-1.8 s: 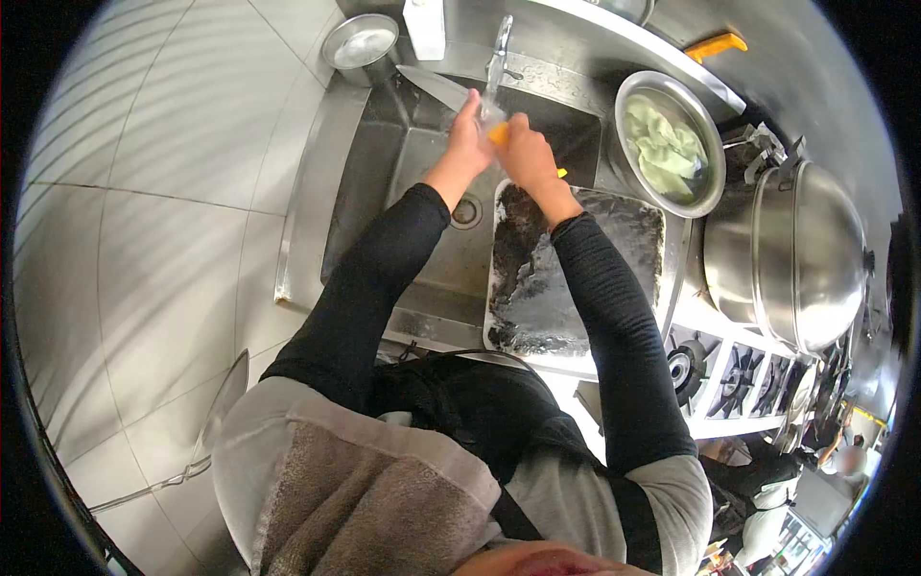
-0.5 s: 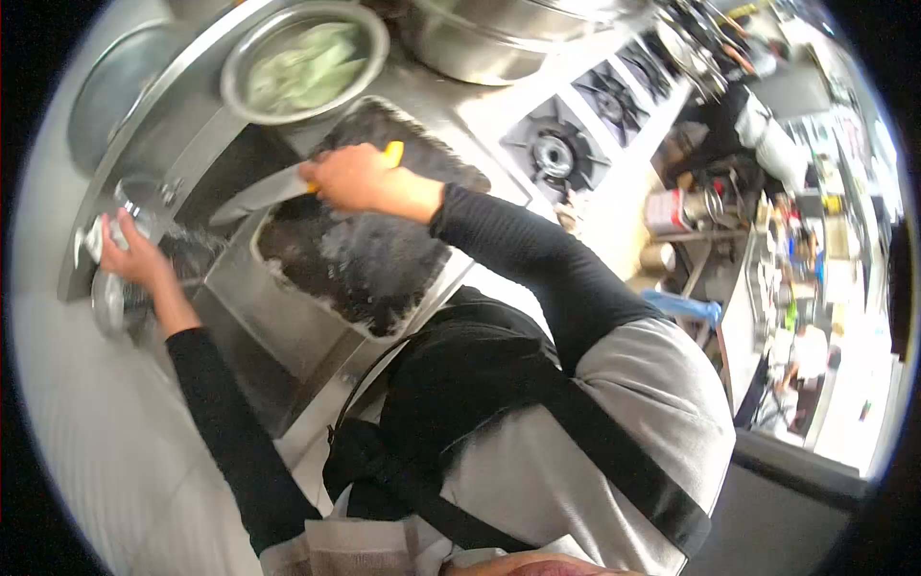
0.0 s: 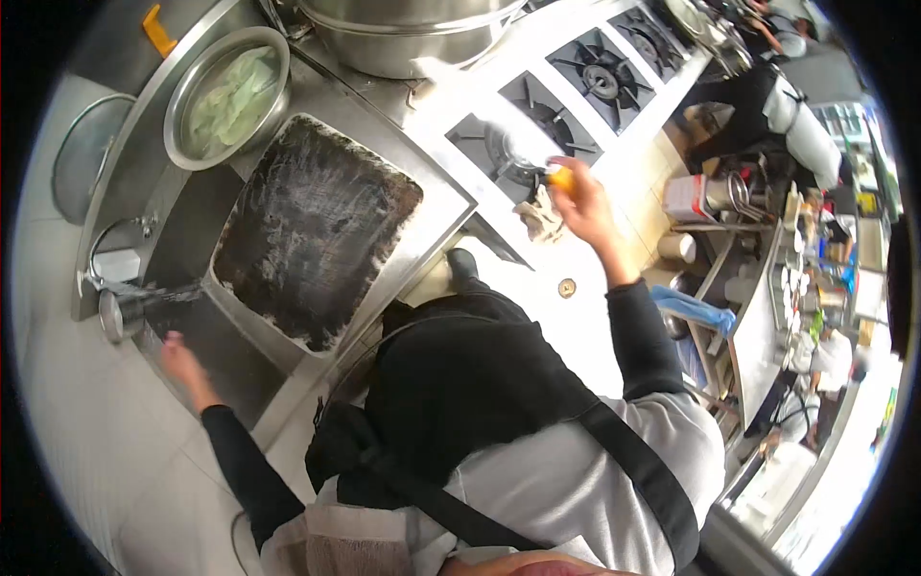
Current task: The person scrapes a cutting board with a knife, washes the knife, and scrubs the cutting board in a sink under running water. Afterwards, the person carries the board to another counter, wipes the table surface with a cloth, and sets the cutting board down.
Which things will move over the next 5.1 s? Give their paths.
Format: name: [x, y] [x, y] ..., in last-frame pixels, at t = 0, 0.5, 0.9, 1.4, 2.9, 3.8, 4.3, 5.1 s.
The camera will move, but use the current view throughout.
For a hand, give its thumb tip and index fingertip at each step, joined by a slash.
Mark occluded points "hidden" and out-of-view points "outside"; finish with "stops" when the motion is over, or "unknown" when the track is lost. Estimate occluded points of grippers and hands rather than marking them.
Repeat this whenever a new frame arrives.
yellow-handled kitchen knife: [538, 167] [588, 121] stops
black and white cutting board: [314, 230] [308, 235] [305, 236] [248, 303] [280, 277] [273, 283] stops
beige wiping cloth: [540, 219] [540, 219] [540, 219] [540, 219] [540, 219] [543, 186] [342, 97] [242, 234]
left hand: [175, 337]/[172, 334] [274, 340]/[281, 335] [268, 329]/[270, 328] [228, 386]/[203, 377] [244, 306]/[231, 299] [355, 210]/[336, 187] [289, 286]/[265, 280] [240, 238]/[249, 216]
right hand: [556, 189]/[556, 163] [593, 138]/[592, 128] [472, 164]/[465, 156] [277, 280]/[276, 271] [541, 243]/[550, 229] [555, 187]/[550, 171] [306, 117]/[305, 87] [244, 258]/[230, 240]

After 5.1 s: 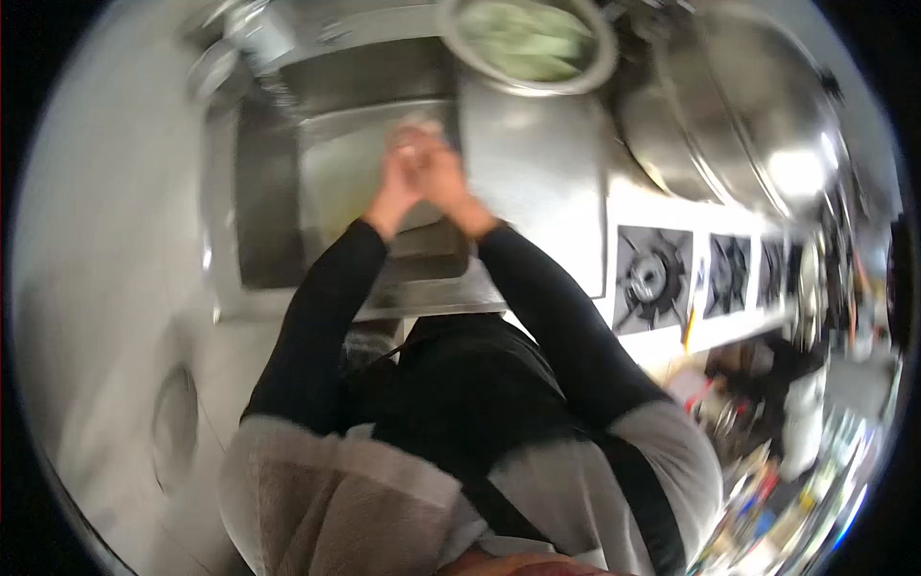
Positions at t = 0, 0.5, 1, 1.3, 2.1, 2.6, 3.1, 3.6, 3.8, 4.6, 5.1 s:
beige wiping cloth: [417, 135] [547, 278] [231, 255] [224, 149] [234, 133] [208, 180] [217, 162] [214, 180] stops
curved chrome faucet spout: outside outside outside outside outside outside outside [267, 6] outside outside [248, 6]
left hand: [412, 136]/[436, 128] [546, 304]/[552, 290] [233, 264]/[218, 261] [225, 153]/[211, 146] [218, 119]/[212, 119] [231, 142]/[211, 132] [204, 158]/[193, 144] [225, 65]/[231, 74] [256, 19]/[223, 31] [249, 26]/[214, 31] [235, 87]/[243, 87]
right hand: [413, 161]/[415, 133] [589, 262]/[594, 251] [497, 234]/[524, 193] [496, 230]/[520, 190] [241, 67]/[239, 71] [279, 62]/[268, 68] [242, 63]/[231, 73] [247, 3]/outside outside outside [282, 50]/[275, 57]

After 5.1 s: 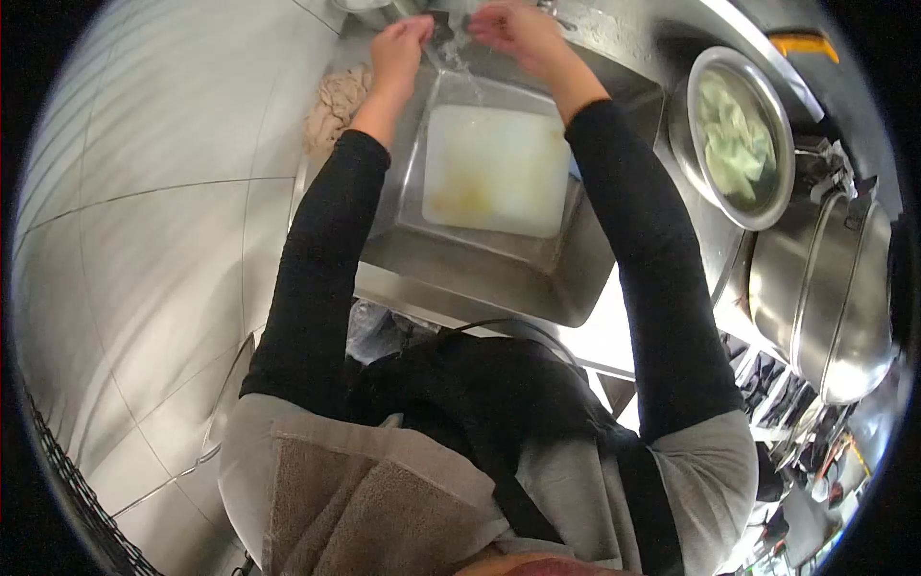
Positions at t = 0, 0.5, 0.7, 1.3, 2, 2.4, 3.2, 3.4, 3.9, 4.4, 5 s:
blue scrubbing sponge: [574, 168] hidden hidden hidden outside [376, 16] [522, 121] [453, 197] [453, 189] [416, 187] [426, 231]
left hand: [415, 19]/[420, 21] [418, 20]/outside [336, 181]/[312, 161] [350, 203]/[325, 173] unknown
right hand: [494, 4]/[480, 7] [423, 23]/[425, 21] [353, 56]/[353, 44] [569, 162]/[575, 151] outside [387, 24]/[394, 6] [529, 132]/[531, 128] [471, 205]/[463, 196] [470, 201]/[460, 182] [430, 196]/[423, 187] [452, 235]/[438, 226]

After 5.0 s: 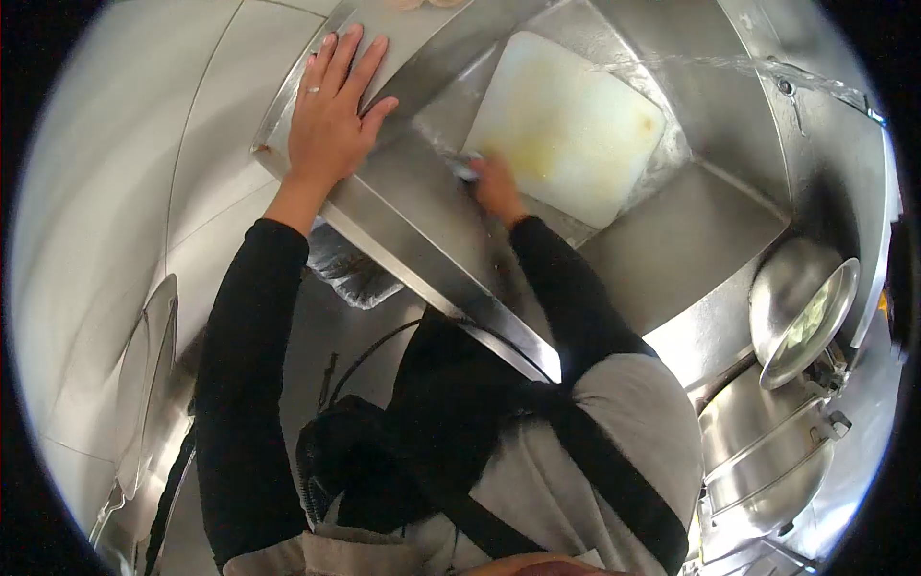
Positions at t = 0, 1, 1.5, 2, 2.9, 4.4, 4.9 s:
blue scrubbing sponge: [466, 168] [465, 190] [459, 214] [648, 268] [706, 176] [395, 108] [434, 92]
right hand: [482, 176]/[471, 158] [474, 191]/[468, 190] [459, 207]/[456, 203] [656, 267]/[659, 263] [692, 188]/[707, 185] [413, 106]/[440, 62] [421, 110]/[426, 106]

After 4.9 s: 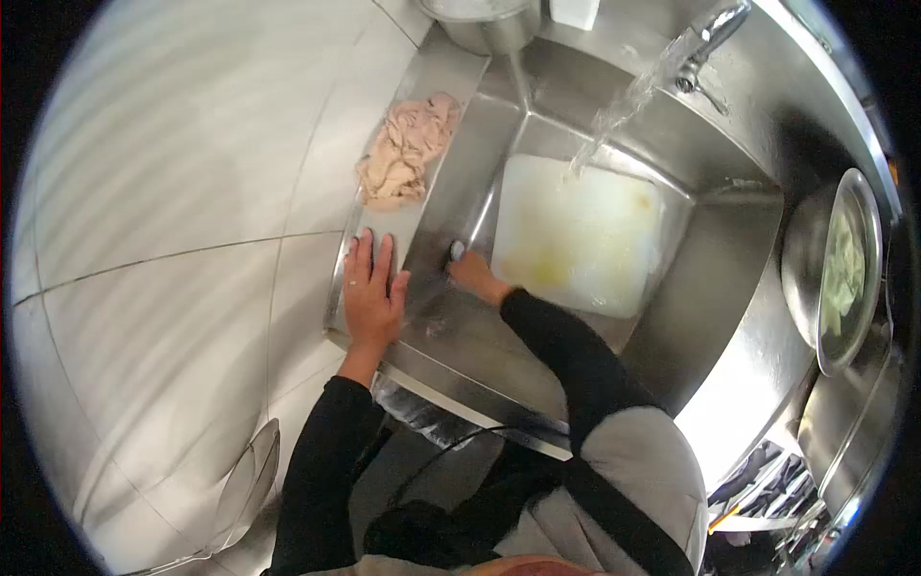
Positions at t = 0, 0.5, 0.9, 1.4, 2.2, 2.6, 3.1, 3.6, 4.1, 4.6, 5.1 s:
black and white cutting board: [576, 236] [576, 236] [576, 236] [576, 236] [576, 236] [576, 236] [576, 236] [585, 245] [586, 259] [579, 277] [604, 295]
blue scrubbing sponge: [458, 252] [410, 37] [622, 200] [621, 245] [570, 166] [586, 104] [718, 340] stops
left hand: [406, 272]/[389, 238] [404, 277]/[386, 243] [408, 274]/[391, 242] [408, 273]/[391, 241] [405, 277]/[390, 244] [402, 283]/[386, 247] [667, 104]/[666, 103] [581, 187]/[568, 175] [584, 224]/[585, 184] [601, 225]/[592, 187] [596, 297]/[598, 258]
right hand: [452, 270]/[456, 265] [390, 67]/[397, 53] [621, 204]/[626, 190] [617, 251]/[622, 240] [549, 163]/[566, 146] [573, 106]/[586, 95] [708, 338]/[724, 311] [712, 341]/[727, 320] stops

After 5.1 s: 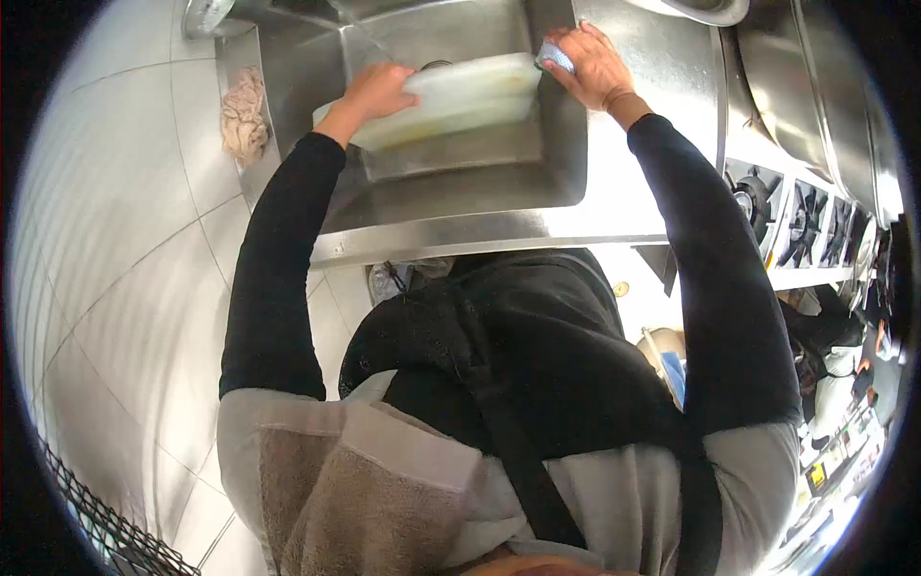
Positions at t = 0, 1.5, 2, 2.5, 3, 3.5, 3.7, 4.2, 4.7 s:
black and white cutting board: [439, 101] [415, 78] stops
blue scrubbing sponge: [554, 58] [179, 25] [313, 69] [411, 121] [400, 125] [384, 98] [408, 14] [470, 13] [379, 60]
left hand: [418, 104]/[407, 80] [297, 200]/[254, 186] unknown
right hand: [547, 62]/[548, 39] [181, 35]/[189, 14] unknown

